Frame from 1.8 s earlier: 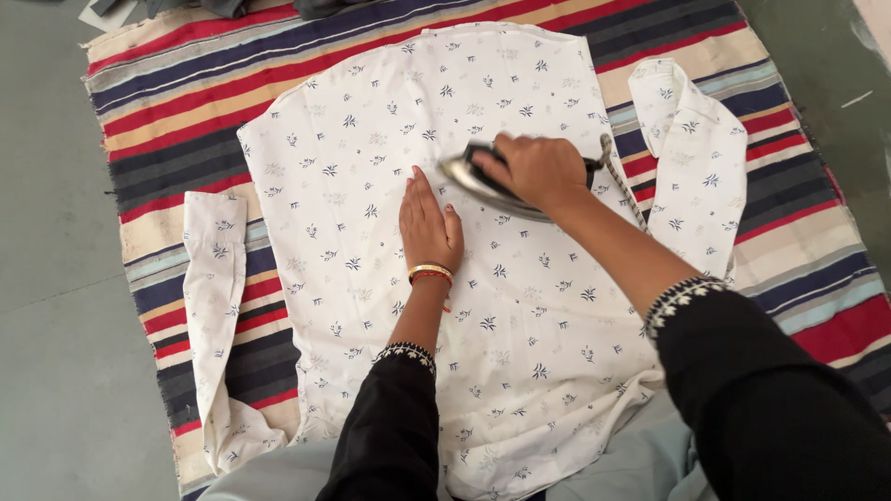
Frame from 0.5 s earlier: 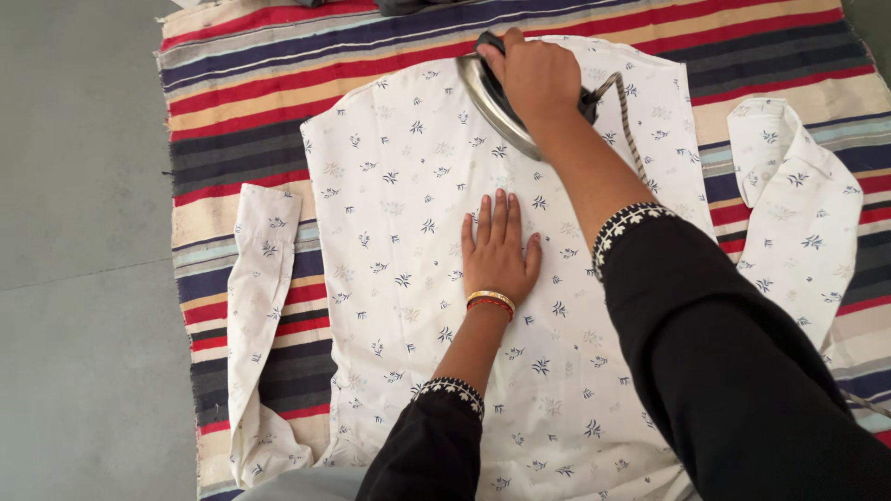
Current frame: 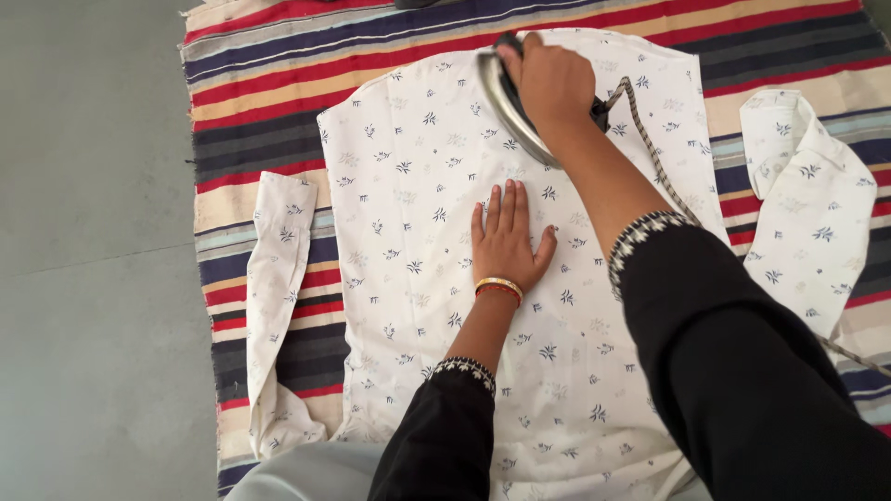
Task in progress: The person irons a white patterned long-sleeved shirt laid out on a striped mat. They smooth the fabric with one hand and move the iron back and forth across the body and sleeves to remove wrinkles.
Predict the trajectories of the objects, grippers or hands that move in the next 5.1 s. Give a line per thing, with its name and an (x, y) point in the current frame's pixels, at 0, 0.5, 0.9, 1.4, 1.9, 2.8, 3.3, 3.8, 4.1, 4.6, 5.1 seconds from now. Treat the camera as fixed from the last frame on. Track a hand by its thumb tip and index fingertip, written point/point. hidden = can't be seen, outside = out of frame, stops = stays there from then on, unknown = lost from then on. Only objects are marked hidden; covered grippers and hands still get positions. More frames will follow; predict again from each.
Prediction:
corded steel iron with black handle: (536, 100) (588, 187) (633, 305) (607, 375) (545, 289) (476, 362) (454, 320) (433, 264) (432, 337) (449, 267) (410, 165)
left hand: (548, 229)/(515, 183) (503, 215)/(454, 179) (478, 237)/(476, 208) (456, 288)/(453, 260) (370, 272)/(341, 263) (371, 263)/(355, 264) (364, 256)/(343, 252) (338, 232)/(343, 246) (346, 230)/(347, 243) (320, 216)/(349, 245) (364, 249)/(356, 252)
right hand: (500, 50)/(535, 57) (554, 151)/(589, 156) (591, 280)/(626, 279) (567, 375)/(595, 354) (504, 260)/(543, 261) (432, 356)/(471, 340) (411, 315)/(452, 300) (384, 243)/(429, 239) (386, 345)/(427, 323) (409, 256)/(450, 247) (369, 138)/(409, 136)

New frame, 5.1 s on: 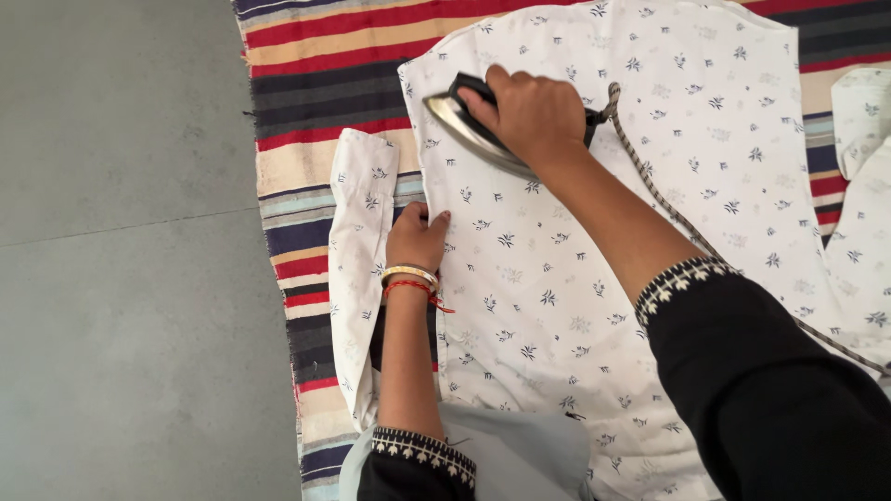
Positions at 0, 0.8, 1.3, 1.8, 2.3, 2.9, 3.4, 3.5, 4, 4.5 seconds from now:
corded steel iron with black handle: (504, 125) (470, 92) (501, 161) (554, 114) (562, 118) (633, 246) (830, 277) (838, 251) (859, 142) (861, 153)
left hand: (445, 212)/(433, 215) (428, 204)/(422, 210) (426, 202)/(421, 206) (427, 201)/(423, 206) (428, 200)/(418, 192) (436, 213)/(412, 170) (715, 235)/(696, 187) (730, 210)/(714, 163) (721, 194)/(700, 149) (749, 197)/(706, 144)
right hand: (466, 95)/(504, 94) (429, 44)/(467, 51) (464, 141)/(502, 134) (535, 54)/(566, 76) (529, 94)/(564, 84) (596, 227)/(626, 212) (822, 233)/(853, 259) (829, 203)/(856, 229) (854, 83)/outside (854, 94)/(890, 115)

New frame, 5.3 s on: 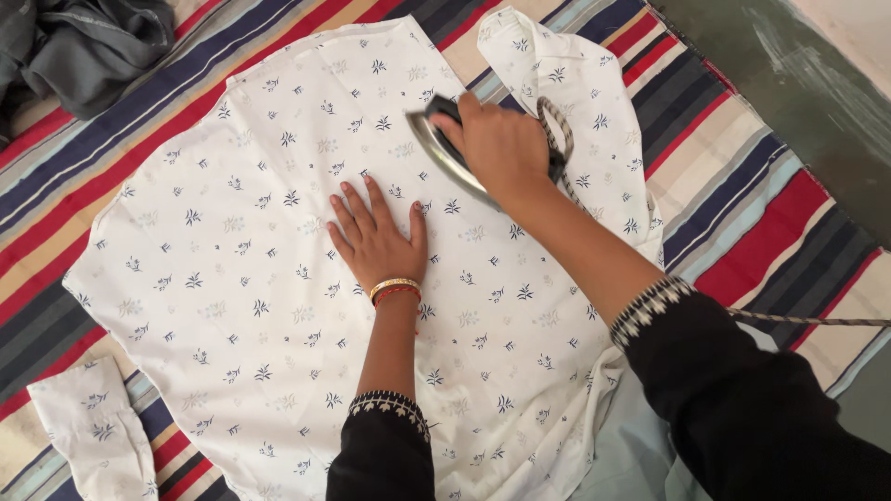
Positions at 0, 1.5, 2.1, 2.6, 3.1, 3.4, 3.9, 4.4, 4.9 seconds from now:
corded steel iron with black handle: (479, 150) (423, 68) (369, 88) (337, 159) (301, 133) (288, 141) (349, 224) (303, 207) (262, 176)
left hand: (414, 205)/(365, 178) (412, 212)/(361, 180) (408, 212)/(358, 181) (361, 219)/(295, 212) (313, 230)/(264, 209) (301, 229)/(249, 213) (237, 287)/(239, 265) (234, 359)/(205, 344) (201, 367)/(146, 359)
right hand: (433, 120)/(474, 117) (366, 24)/(408, 21) (301, 57)/(344, 48) (272, 149)/(315, 134) (228, 109)/(275, 102) (220, 122)/(265, 111) (300, 225)/(337, 203) (238, 182)/(287, 174) (190, 142)/(240, 134)

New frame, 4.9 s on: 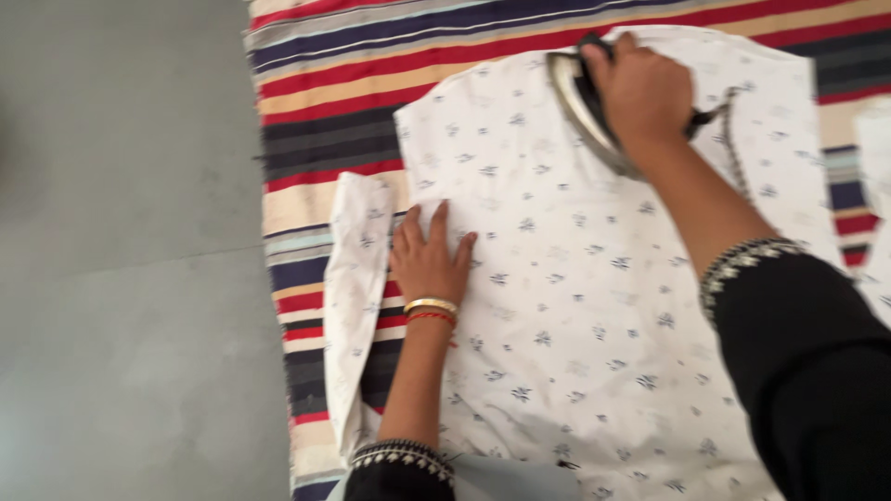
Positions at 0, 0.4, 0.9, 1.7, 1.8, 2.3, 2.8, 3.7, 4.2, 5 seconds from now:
corded steel iron with black handle: (615, 107) (606, 142) (566, 122) (718, 208) (738, 231) (742, 186) (759, 79) (804, 152) (812, 109) (771, 168)
left hand: (471, 236)/(441, 204) (432, 227)/(426, 209) (442, 237)/(444, 201) (541, 243)/(506, 197) (530, 243)/(503, 197) (607, 266)/(599, 222) (673, 175)/(631, 128) (666, 173)/(607, 127) (659, 173)/(604, 128) (650, 167)/(602, 123)
right hand: (588, 48)/(625, 61) (575, 123)/(601, 113) (521, 81)/(559, 88) (699, 164)/(732, 181) (717, 190)/(751, 209) (723, 141)/(761, 157) (745, 13)/(782, 27) (779, 111)/(816, 123) (791, 55)/(823, 74) (736, 134)/(775, 142)

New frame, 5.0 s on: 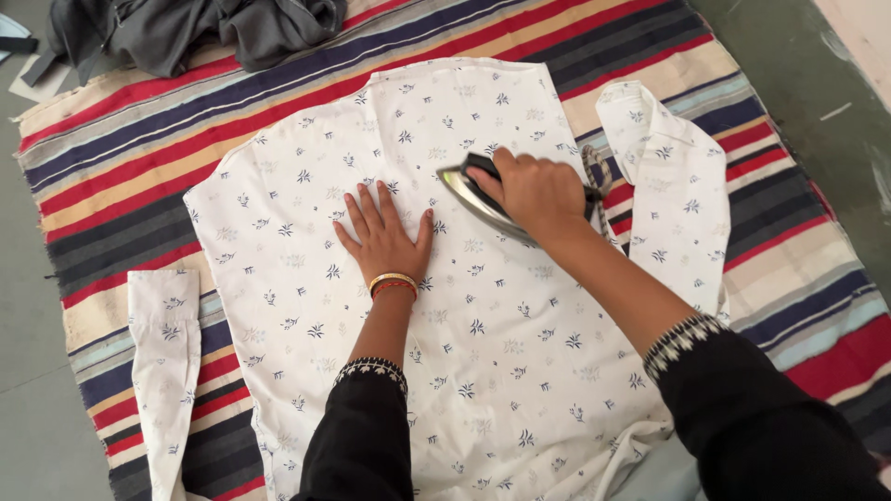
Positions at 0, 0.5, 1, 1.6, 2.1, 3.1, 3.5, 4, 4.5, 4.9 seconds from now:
corded steel iron with black handle: (512, 196) (457, 142) (519, 115) (557, 271) (563, 349) (402, 321) (355, 337) (348, 444) (313, 484) (317, 469)
left hand: (428, 213)/(376, 182) (422, 217)/(372, 185) (424, 217)/(369, 183) (413, 220)/(371, 201) (404, 334)/(379, 295) (294, 367)/(271, 373) (313, 446)/(290, 430) (261, 457)/(253, 443) (250, 480)/(256, 477) (281, 484)/(267, 478)
right hand: (472, 174)/(510, 173) (407, 117)/(444, 115) (479, 76)/(512, 80) (518, 246)/(553, 246) (524, 328)/(558, 319) (350, 303)/(399, 301) (298, 326)/(346, 314) (296, 466)/(339, 431) (242, 497)/(298, 460) (252, 483)/(306, 448)

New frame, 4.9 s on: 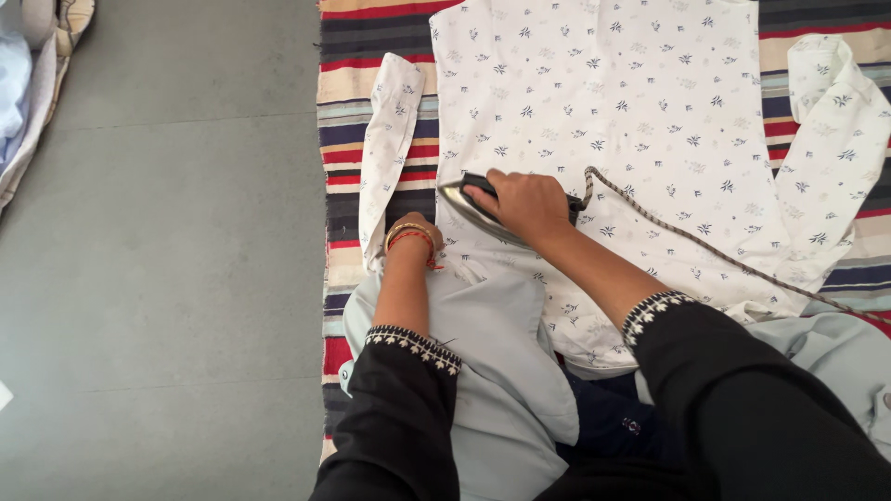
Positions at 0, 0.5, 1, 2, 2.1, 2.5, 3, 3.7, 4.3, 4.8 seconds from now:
corded steel iron with black handle: (507, 207) (508, 209) (516, 204) (501, 64) (500, 53) (509, 32) (545, 103) (546, 190) (509, 56) (494, 45)
left hand: (440, 244)/(426, 240) (431, 241)/(423, 241) (432, 239)/(424, 238) (453, 133)/(443, 129) (452, 133)/(441, 130) (451, 134)/(443, 130) (455, 129)/(451, 127) (451, 134)/(445, 131) (450, 133)/(443, 130) (455, 127)/(447, 132)
right hand: (467, 193)/(500, 194) (467, 196)/(497, 195) (477, 202)/(505, 196) (462, 48)/(493, 49) (463, 34)/(496, 36) outside/(510, 9) (514, 86)/(544, 89) (511, 196)/(540, 185) (478, 19)/(509, 34) (459, 9)/(492, 25)

